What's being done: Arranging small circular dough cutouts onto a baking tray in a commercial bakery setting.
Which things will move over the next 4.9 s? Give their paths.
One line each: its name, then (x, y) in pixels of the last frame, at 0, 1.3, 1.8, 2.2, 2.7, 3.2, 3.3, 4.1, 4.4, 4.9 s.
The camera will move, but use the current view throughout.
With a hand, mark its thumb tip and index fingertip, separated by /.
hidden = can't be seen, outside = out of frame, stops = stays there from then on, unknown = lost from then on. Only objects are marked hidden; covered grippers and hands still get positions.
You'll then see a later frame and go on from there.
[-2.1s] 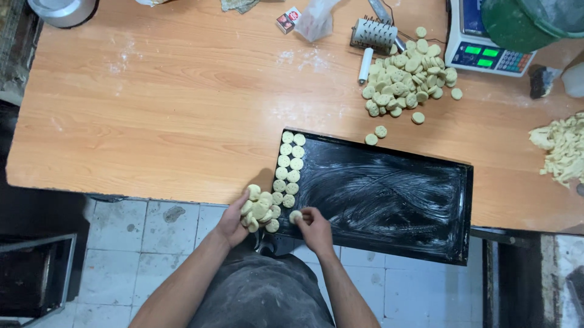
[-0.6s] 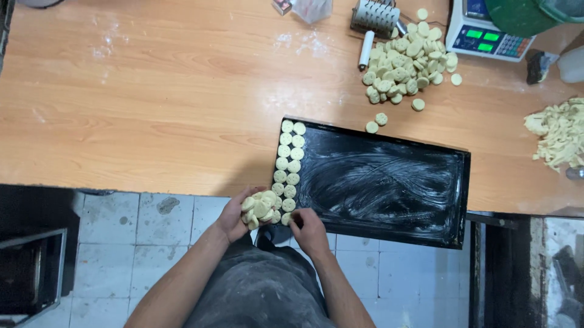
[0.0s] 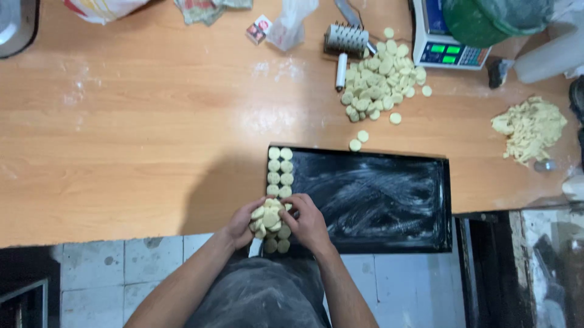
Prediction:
handful of dough rounds: (268, 218) (275, 186) (276, 195) (275, 192) (276, 193) (269, 195) (269, 196) (271, 196) (270, 204) (266, 206)
round dough cutout: (287, 207) (301, 151) stops
left hand: (263, 198)/(278, 196) (273, 168)/(291, 177) (276, 175)/(289, 182) (275, 174)/(289, 179) (276, 175)/(286, 182) (269, 178)/(279, 182) (268, 178)/(278, 183) (270, 181)/(280, 184) (273, 188)/(281, 193) (268, 186)/(278, 194)
right hand: (281, 210)/(283, 198) (295, 161)/(300, 151) (303, 166)/(307, 161) (302, 167)/(307, 159) (298, 175)/(299, 174) (299, 182)/(303, 168) (303, 179)/(304, 166) (293, 184)/(294, 173) (286, 198)/(292, 196) (297, 196)/(303, 187)

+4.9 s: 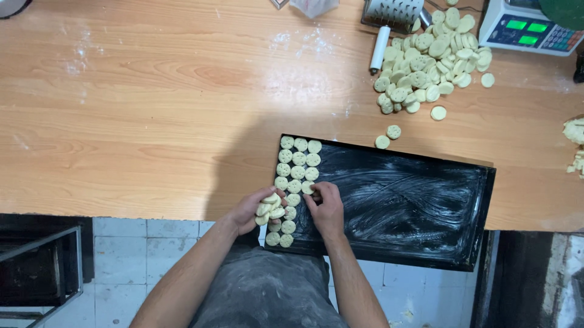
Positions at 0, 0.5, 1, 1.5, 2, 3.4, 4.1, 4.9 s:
handful of dough rounds: (269, 209) (277, 218) (271, 223) (272, 225) (269, 232) (272, 233) (287, 250) (295, 243)
round dough cutout: hidden (295, 196) (308, 203) (313, 196) stops
round dough cutout: hidden hidden hidden (285, 213) (313, 215) (311, 208) stops
round dough cutout: hidden hidden hidden hidden hidden hidden (297, 249) (316, 247)
left hand: (272, 187)/(284, 196) (281, 193)/(293, 205) (280, 215)/(285, 212) (280, 224)/(284, 214) (278, 231)/(284, 222) (281, 237)/(283, 232) (290, 247)/(300, 226) (299, 248)/(304, 238)
right hand: (305, 198)/(313, 188) (293, 203)/(293, 194) (305, 211)/(315, 199) (299, 215)/(303, 208) (310, 224)/(316, 218) (309, 236)/(316, 229) (305, 252)/(308, 238) (318, 253)/(323, 245)

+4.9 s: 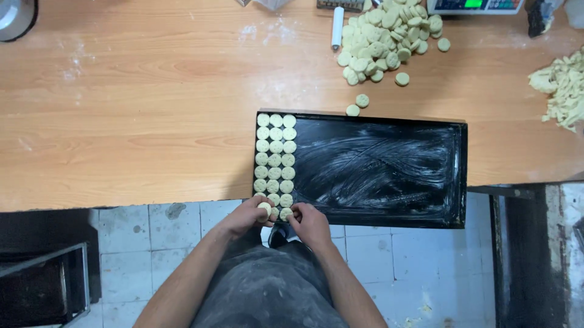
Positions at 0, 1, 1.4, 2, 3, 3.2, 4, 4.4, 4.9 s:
second handful of dough rounds: hidden hidden hidden hidden hidden hidden (358, 75) (336, 69) (323, 87)
round dough cutout: (286, 214) (279, 201) stops
round dough cutout: hidden (272, 161) (299, 145) (298, 146) (298, 123) stops
round dough cutout: (401, 79) (401, 79) (401, 79) (401, 79) (401, 79) (401, 79) (401, 79) (401, 79) (390, 89)
left hand: (267, 213)/(274, 206) (276, 168)/(273, 149) (281, 149)/(280, 148) (272, 147)/(272, 147) (296, 141)/(297, 140) (320, 101)/(320, 100) (356, 84)/(350, 58) (333, 61)/(344, 69) (311, 70)/(328, 66)
right hand: (287, 219)/(293, 211) (303, 121)/(310, 117) (296, 117)/(304, 108) (297, 150)/(303, 144) (337, 106)/(356, 91) (331, 104)/(339, 85) (357, 86)/(363, 62) (337, 78)/(337, 57) (382, 81)/(397, 77)

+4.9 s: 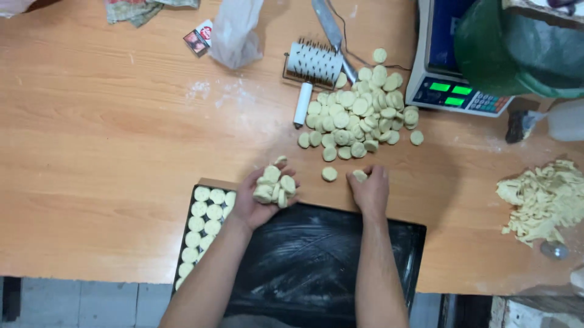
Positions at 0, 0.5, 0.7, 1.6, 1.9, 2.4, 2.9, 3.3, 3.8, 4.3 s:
second handful of dough rounds: (274, 185) (212, 271) (203, 291) (161, 308) (162, 307) (168, 303) (169, 301) (160, 298) (154, 303) (151, 320)
round dough cutout: (329, 173) (302, 184) (260, 220) (241, 231) stops
round dough cutout: (360, 175) (315, 183) (273, 221) (254, 239) (243, 246) stops
round dough cutout: hidden (271, 153) (271, 153) (271, 153) (271, 153) (271, 153) (271, 153) (268, 153) (234, 260) (232, 266)
round dough cutout: hidden (286, 186) (286, 186) (286, 186) (286, 186) (286, 186) (283, 185) (277, 156) (249, 265) (248, 276)
left hand: (261, 164)/(284, 158) (202, 249)/(232, 245) (195, 268)/(226, 266) (150, 286)/(184, 280) (153, 284)/(187, 278) (161, 285)/(193, 281) (162, 280)/(193, 276) (149, 279)/(181, 271) (142, 284)/(178, 277) (144, 299)/(179, 293)
right hand: (349, 170)/(367, 167) (296, 180)/(308, 176) (255, 224)/(262, 213) (240, 242)/(254, 227) (236, 254)/(246, 240) (235, 255)/(241, 244) (276, 186)/(292, 186) (264, 153)/(281, 149) (230, 266)/(242, 255) (232, 274)/(245, 258)

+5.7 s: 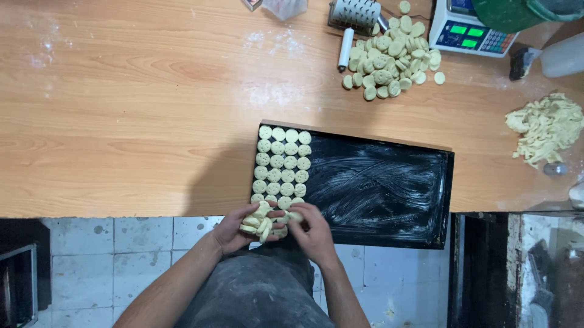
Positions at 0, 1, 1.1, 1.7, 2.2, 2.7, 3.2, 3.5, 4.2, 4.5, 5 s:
second handful of dough rounds: (257, 222) (262, 221) (263, 213) (257, 215) (269, 214) (290, 195) (284, 185) (290, 179) stops
round dough cutout: hidden (271, 229) (273, 223) (298, 232) (296, 233) (297, 229) stops
round dough cutout: hidden hidden hidden hidden hidden (301, 200) (320, 141) (321, 134) stops
left hand: (256, 202)/(276, 203) (260, 200)/(281, 204) (256, 195)/(279, 198) (255, 194)/(272, 198) (268, 194)/(284, 197) (287, 173)/(308, 178) (289, 166)/(300, 169) (296, 162)/(308, 165) (297, 168)/(302, 174) (295, 163)/(304, 173) (295, 164)/(306, 169)
right hand: (289, 223)/(291, 210) (272, 235)/(276, 215) (270, 234)/(276, 211) (301, 233)/(307, 230) (299, 231)/(305, 228) (303, 201)/(309, 186) (321, 142)/(332, 131) (321, 137)/(330, 128) (324, 154)/(334, 142) (326, 151)/(333, 140) (301, 180)/(306, 162)

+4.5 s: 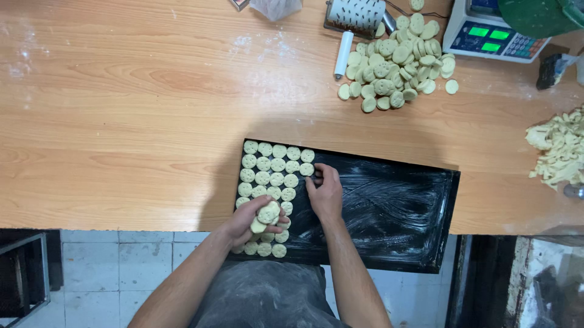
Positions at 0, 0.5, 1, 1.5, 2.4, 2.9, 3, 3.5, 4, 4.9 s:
second handful of dough rounds: (266, 217) (270, 213) (263, 212) (269, 216) (278, 228) (270, 236) (269, 235) (265, 243) hidden hidden
round dough cutout: hidden (272, 208) (305, 186) stops
round dough cutout: hidden hidden hidden (283, 209) (301, 195) stops
round dough cutout: hidden hidden hidden hidden (279, 221) (294, 215) (298, 210) stops
round dough cutout: hidden hidden hidden hidden hidden hidden hidden (275, 239) (296, 230) (301, 228)
round dough cutout: hidden hidden hidden hidden hidden hidden hidden (257, 246) (257, 237) (300, 244)
left hand: (270, 196)/(280, 206) (271, 194)/(284, 198) (268, 201)/(276, 200) (274, 210)/(283, 204) (279, 231)/(289, 223) (278, 243)/(283, 239) (276, 243)/(281, 236) (264, 211)/(284, 219) (265, 241)/(271, 232) (262, 248)/(270, 230)
right hand: (307, 180)/(316, 167) (272, 221)/(278, 201) (300, 193)/(315, 179) (292, 204)/(301, 191) (293, 213)/(300, 200) (290, 226)/(294, 220) (297, 223)/(303, 214) (290, 227)/(298, 214) (291, 240)/(303, 225) (298, 252)/(306, 240)

